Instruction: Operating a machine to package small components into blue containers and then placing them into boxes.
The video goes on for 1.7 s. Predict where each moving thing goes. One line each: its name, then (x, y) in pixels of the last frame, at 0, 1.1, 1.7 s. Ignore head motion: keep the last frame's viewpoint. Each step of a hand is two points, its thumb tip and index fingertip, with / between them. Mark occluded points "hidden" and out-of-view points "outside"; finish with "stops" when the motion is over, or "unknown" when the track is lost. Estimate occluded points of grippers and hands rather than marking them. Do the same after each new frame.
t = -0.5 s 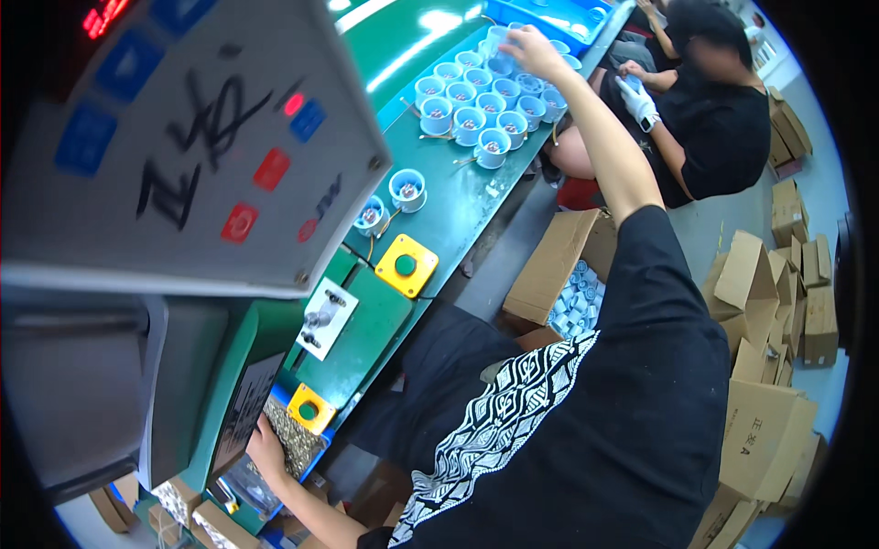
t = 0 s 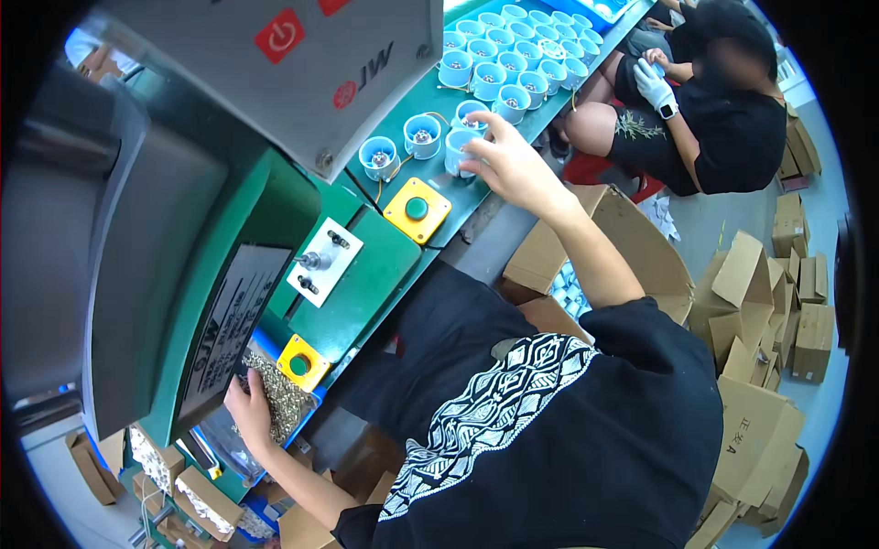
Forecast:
left hand: (252, 377)/(234, 365) (308, 377)/(298, 367) (320, 361)/(312, 357)
right hand: (468, 164)/(469, 149) (313, 288)/(292, 234) (443, 201)/(438, 189)

